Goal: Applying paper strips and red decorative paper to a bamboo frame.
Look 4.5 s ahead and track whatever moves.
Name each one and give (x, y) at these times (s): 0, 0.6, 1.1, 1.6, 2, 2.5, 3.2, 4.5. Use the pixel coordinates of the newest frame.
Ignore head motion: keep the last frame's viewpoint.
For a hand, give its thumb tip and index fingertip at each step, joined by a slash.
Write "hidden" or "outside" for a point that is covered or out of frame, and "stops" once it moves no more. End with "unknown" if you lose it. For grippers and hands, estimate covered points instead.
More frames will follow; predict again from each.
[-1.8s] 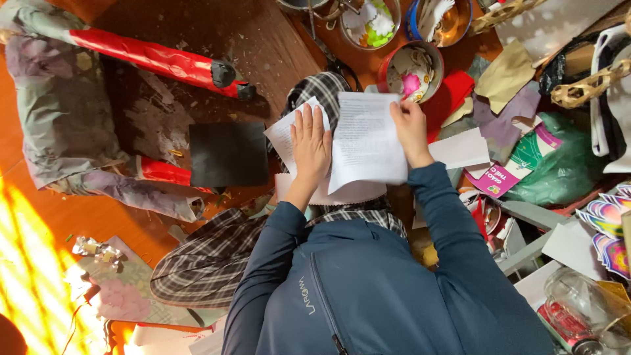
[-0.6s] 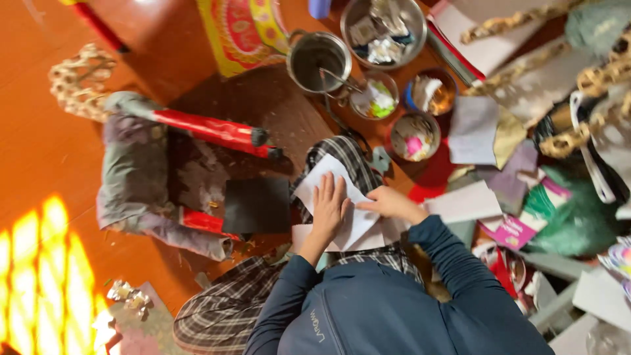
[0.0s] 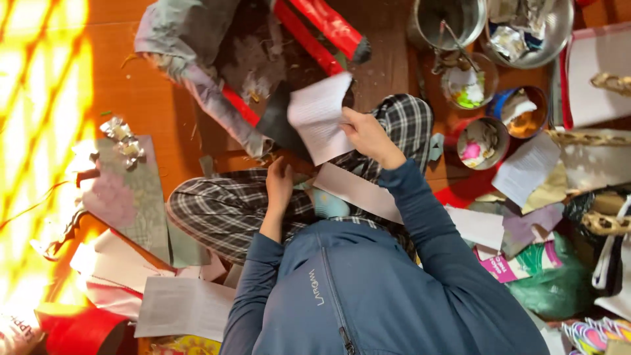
printed white paper sheet: (321, 116) (286, 137) (282, 142) (265, 156) (259, 143) (248, 126) (222, 157) (270, 127)
black paper square: (279, 120) (258, 150) (281, 179) (256, 187) (254, 182) (234, 160) (240, 160) (275, 154)
left hand: (288, 164)/(282, 155) (283, 147)/(281, 148) (276, 160)/(275, 160) (240, 165)/(255, 159) (241, 160)/(258, 152) (249, 149)/(249, 149) (243, 145)/(252, 148) (257, 134)/(235, 128)
right hand: (341, 126)/(339, 121) (310, 135)/(294, 115) (294, 133)/(298, 114) (277, 135)/(266, 112) (271, 161)/(270, 161) (243, 147)/(247, 143) (218, 138)/(220, 110) (301, 160)/(300, 156)

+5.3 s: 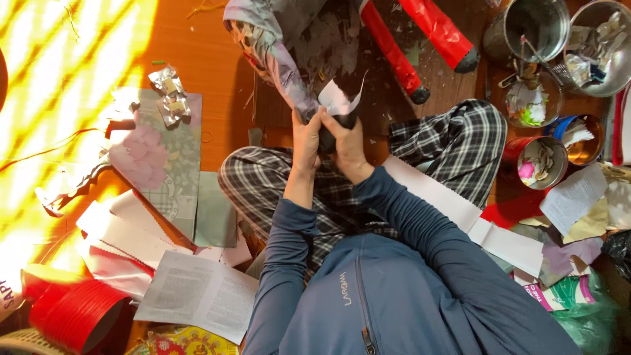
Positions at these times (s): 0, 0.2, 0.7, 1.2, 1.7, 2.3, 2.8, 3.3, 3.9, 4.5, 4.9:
paper-covered bamboo horse frame: (271, 20) (266, 21) (267, 14) (266, 12) (277, 2) outside outside outside outside outside outside
printed white paper sheet: (337, 99) (329, 94) (307, 91) (305, 94) (304, 97) (304, 118) (290, 110) (296, 112) (300, 110) (308, 110) hidden
black paper square: (333, 128) (326, 134) (323, 133) (322, 134) (321, 136) (333, 162) (316, 158) (321, 162) (335, 151) (347, 149) (345, 157)
red paper strip with white back: (439, 197) (439, 197) (439, 197) (439, 197) (439, 197) (439, 197) (465, 236) (476, 149) (546, 40) (504, 79) (504, 145)
left hand: (325, 106)/(308, 99) (308, 103)/(305, 96) (294, 111)/(305, 90) (302, 109)/(302, 91) (315, 115)/(303, 97) (307, 113)/(286, 103) (300, 113)/(301, 120) (305, 119)/(306, 121) (304, 125)/(311, 127) (317, 125)/(318, 122) (327, 115)/(313, 111)
right hand: (318, 112)/(332, 108) (302, 110)/(329, 76) (287, 106)/(296, 67) (274, 84)/(282, 43) (306, 58)/(297, 39) (335, 168)/(326, 126) (403, 190)/(406, 177) (511, 139)/(504, 150) (596, 12)/(602, 19) (522, 35)/(521, 35) (465, 143)/(473, 90)

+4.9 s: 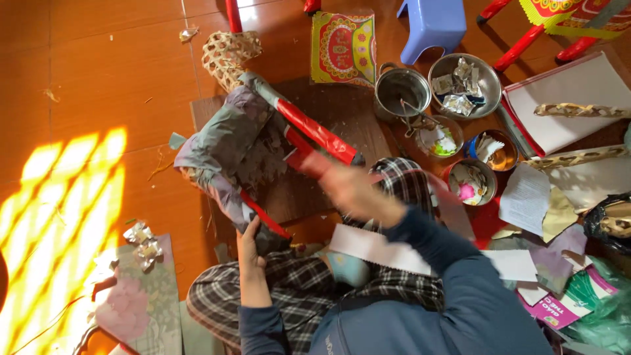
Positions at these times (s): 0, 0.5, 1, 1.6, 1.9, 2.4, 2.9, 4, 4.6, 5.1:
paper-covered bamboo horse frame: (227, 133) (238, 146) (219, 168) (219, 168) (219, 168) (219, 168) (219, 168) (217, 166) (222, 161) (225, 160)
red paper strip with white back: (380, 180) (323, 200) (308, 190) (290, 194) (290, 193) (291, 196) (303, 191) (288, 194) (197, 251) (261, 207)
left hand: (255, 215)/(248, 216) (240, 222)/(246, 219) (224, 250)/(248, 230) (256, 248)/(252, 245) (259, 246)/(259, 246) (259, 246)/(253, 239) (281, 223)/(264, 226) (258, 234)/(259, 224) (189, 267)/(149, 294) (263, 229)/(231, 236)
right hand: (322, 194)/(306, 162) (265, 245)/(249, 234) (270, 239)/(251, 231) (283, 217)/(290, 222) (281, 219)/(285, 213) (285, 221)/(289, 211) (289, 218)/(297, 210) (255, 235)/(256, 229) (251, 256)/(251, 205) (262, 221)/(268, 222)

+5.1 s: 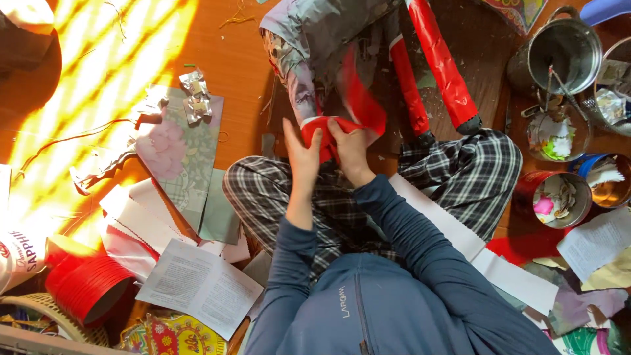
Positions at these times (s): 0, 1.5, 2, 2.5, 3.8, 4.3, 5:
paper-covered bamboo horse frame: (320, 25) (315, 23) (325, 24) (334, 24) (334, 26) (333, 18) (326, 17)
red paper strip with white back: (350, 113) (353, 121) (333, 75) (323, 103) (267, 108) (316, 92) (305, 115)
left hand: (322, 130)/(284, 118) (327, 141)/(278, 121) (360, 104)/(355, 65) (339, 130)/(303, 113) (265, 97)/(227, 87) (331, 105)/(295, 93) (325, 122)/(286, 97)
right hand: (324, 120)/(329, 124) (307, 129)/(305, 123) (306, 133)/(323, 111) (348, 112)/(352, 110) (289, 139)/(305, 91) (324, 103)/(325, 115) (293, 79)/(290, 87)

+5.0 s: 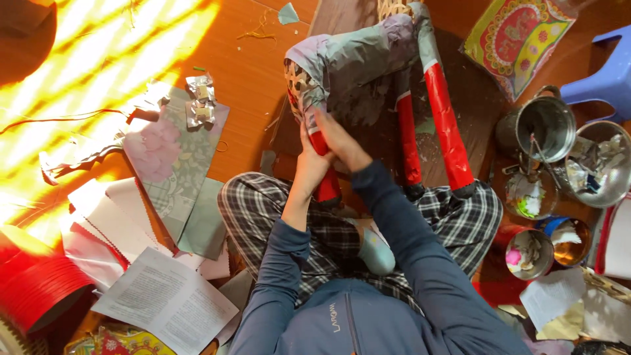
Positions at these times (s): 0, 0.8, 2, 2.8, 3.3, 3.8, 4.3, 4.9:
paper-covered bamboo horse frame: (353, 57) (356, 65) (362, 67) (375, 71) (365, 80) (361, 70) (367, 73) (368, 70)
red paper strip with white back: (318, 141) (327, 194) (314, 169) (332, 169) (332, 169) (330, 168) (332, 171) (331, 165)
thin glue stick: (542, 160) (542, 160) (513, 152) (349, 132) (346, 134) (336, 141) (457, 73) (516, 126)
left hand: (339, 150)/(303, 121) (347, 131)/(318, 100) (315, 115)/(294, 86) (309, 122)/(310, 102) (303, 123)/(303, 104) (292, 112)/(299, 99) (295, 116)/(306, 100) (316, 130)/(320, 106)
right hand: (314, 106)/(306, 112) (325, 134)/(324, 120) (505, 181)/(514, 171) (376, 165)/(368, 150) (369, 155)/(356, 145) (373, 175)/(359, 160) (473, 148)/(471, 136) (532, 126)/(529, 121)

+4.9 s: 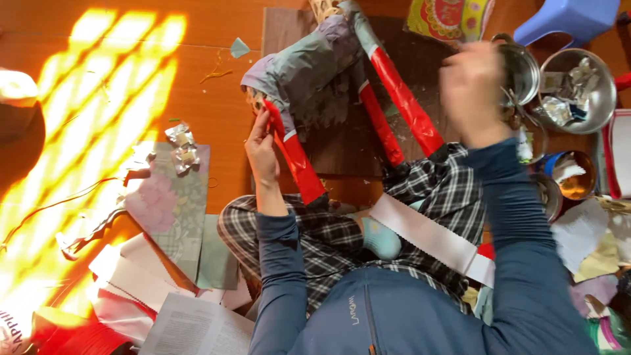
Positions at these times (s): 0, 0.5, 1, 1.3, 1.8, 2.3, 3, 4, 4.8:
paper-covered bamboo horse frame: (301, 67) (299, 62) (306, 64) (311, 66) (305, 61) (288, 56) (294, 59) (268, 52) (285, 21)
black paper square: (318, 203) (318, 203) (318, 203) (318, 203) (318, 203) (318, 203) (318, 203) (275, 197) (300, 168)
red paper strip with white back: (298, 163) (297, 165) (304, 166) (303, 170) (299, 164) (295, 164) (295, 169) (250, 135) (279, 93)
thin glue stick: (450, 78) (506, 101) stops
left hand: (273, 135)/(270, 112) (277, 132)/(279, 109) (283, 124)/(289, 99) (286, 124)/(290, 101) (282, 122)/(270, 93) (271, 132)/(274, 127) (268, 130)/(275, 126) (263, 137)/(251, 133) (248, 122)/(261, 123)
right hand: (453, 65)/(449, 62) (280, 108)/(287, 114) (290, 106)/(292, 110) (288, 96)/(282, 109) (281, 106)/(278, 120) (250, 104)/(262, 78) (249, 114)/(262, 75) (514, 153)/(500, 145) (493, 228)/(486, 206)

